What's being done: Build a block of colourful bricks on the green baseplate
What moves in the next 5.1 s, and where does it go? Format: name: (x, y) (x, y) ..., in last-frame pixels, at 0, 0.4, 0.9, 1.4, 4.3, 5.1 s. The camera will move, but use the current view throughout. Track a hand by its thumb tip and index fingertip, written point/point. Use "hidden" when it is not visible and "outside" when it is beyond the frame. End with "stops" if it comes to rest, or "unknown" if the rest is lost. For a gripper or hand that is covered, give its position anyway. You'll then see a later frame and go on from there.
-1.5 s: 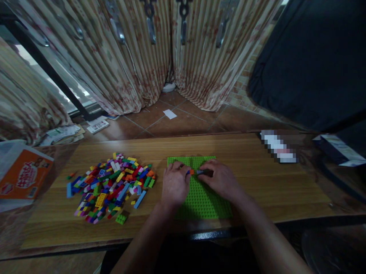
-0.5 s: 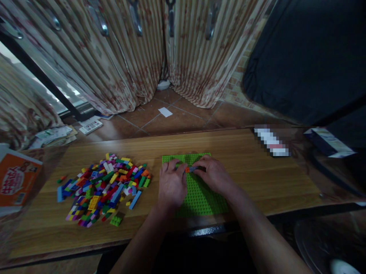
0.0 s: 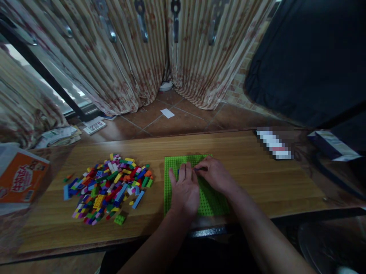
left hand: (193, 181)/(194, 170) (189, 181)/(194, 171) (169, 166)/(173, 159) (177, 170)/(179, 163) (88, 219)/(79, 214) (86, 205)/(89, 199)
right hand: (198, 171)/(195, 170) (197, 172)/(194, 170) (203, 162)/(201, 165) (185, 172)/(186, 176) (128, 214)/(128, 218) (129, 207)/(128, 211)

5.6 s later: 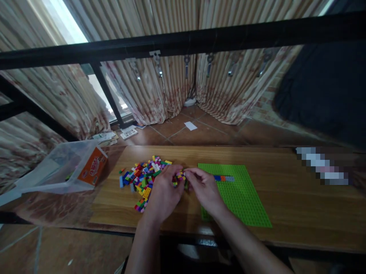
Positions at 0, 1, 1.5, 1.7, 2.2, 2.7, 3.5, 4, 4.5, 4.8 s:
white brick: hidden (191, 176) (189, 180) (189, 182) (187, 185) (185, 192) (185, 192) (185, 192) hidden hidden
pink, yellow and purple brick cluster: (182, 176) (174, 176) (175, 179) hidden hidden hidden (180, 178) (181, 173) (187, 168) (192, 168)
left hand: (181, 180)/(186, 170) (181, 172)/(182, 169) (178, 168)/(182, 175) (190, 171)/(188, 180) (179, 170)/(177, 178) (179, 171)/(179, 178) (193, 177)/(192, 179) (178, 167)/(182, 164) (192, 170)/(191, 162) (193, 166)/(194, 163)
right hand: (185, 173)/(182, 174) (192, 168)/(190, 176) (189, 170)/(187, 175) (189, 172)/(187, 173) (186, 176)/(185, 180) (183, 178)/(181, 178) (190, 172)/(188, 176) (187, 172)/(188, 177) (193, 167)/(189, 176) (196, 166)/(193, 174)

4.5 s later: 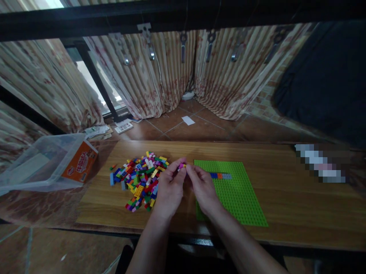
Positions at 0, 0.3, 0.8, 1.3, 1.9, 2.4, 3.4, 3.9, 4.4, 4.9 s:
pink, yellow and purple brick cluster: (182, 166) (187, 166) (189, 168) (191, 168) (193, 166) (194, 166) (197, 167) (197, 169) stops
left hand: (187, 168)/(187, 160) (189, 165)/(190, 160) (186, 166)/(192, 167) (187, 165)/(194, 166) (187, 164)/(191, 161) (181, 160)/(190, 166) (196, 166)/(200, 171) (192, 167)/(198, 173) (192, 164)/(194, 170) (189, 167)/(194, 171)
right hand: (188, 165)/(184, 174) (192, 164)/(188, 173) (194, 165)/(189, 173) (197, 165)/(193, 173) (200, 162)/(195, 170) (200, 161)/(196, 172) (201, 162)/(197, 174) (204, 165)/(200, 176) (202, 159)/(197, 171) (200, 164)/(198, 176)

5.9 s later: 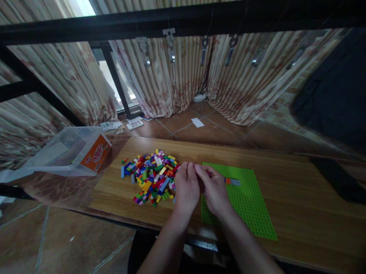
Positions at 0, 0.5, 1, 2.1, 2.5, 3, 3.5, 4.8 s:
pink, yellow and purple brick cluster: (201, 173) (199, 173) (193, 175) hidden hidden hidden hidden hidden
left hand: (194, 164)/(197, 172) (194, 165)/(200, 173) (188, 170)/(191, 172) (157, 158)/(163, 160) (156, 158)/(162, 160) (158, 157)/(162, 160) (170, 158)/(173, 163) (195, 168)/(194, 169)
right hand: (198, 165)/(196, 173) (202, 170)/(201, 174) (201, 167)/(199, 168) (187, 165)/(185, 164) (176, 170)/(174, 167) (192, 173)/(186, 167) (185, 178)/(180, 176) (193, 170)/(193, 174)

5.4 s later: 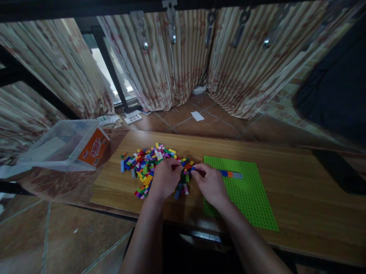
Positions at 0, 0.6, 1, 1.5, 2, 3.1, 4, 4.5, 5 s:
left hand: (184, 167)/(186, 171) (178, 168)/(182, 171) (172, 162)/(174, 169) (170, 161)/(173, 169) (170, 161)/(172, 168) (170, 160)/(172, 166) (186, 172)/(189, 168) (144, 165)/(144, 161) (159, 166)/(159, 165)
right hand: (192, 171)/(190, 171) (194, 175)/(190, 170) (191, 184)/(184, 176) (191, 182)/(185, 175) (184, 181)/(179, 177) (184, 180)/(179, 173) (187, 180)/(186, 171) (187, 179)/(186, 172) (186, 175)/(184, 169)

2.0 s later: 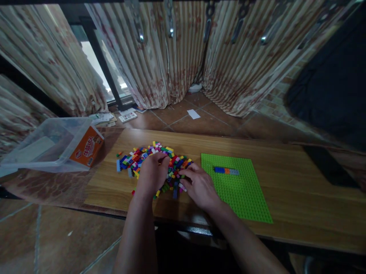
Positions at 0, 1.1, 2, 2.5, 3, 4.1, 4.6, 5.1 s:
small green brick: hidden hidden hidden hidden (155, 160) (165, 157) (164, 162) hidden
left hand: (168, 159)/(170, 166) (168, 158)/(170, 164) (184, 169)/(187, 166) (141, 164)/(141, 160) (157, 164)/(156, 164) (167, 158)/(169, 162) (162, 165)/(167, 158) (156, 161)/(159, 161)
right hand: (182, 179)/(177, 175) (182, 178)/(177, 170) (185, 177)/(184, 169) (185, 177)/(184, 170) (184, 173)/(182, 167) (182, 181)/(178, 180) (185, 177)/(181, 170) (185, 176)/(181, 171)

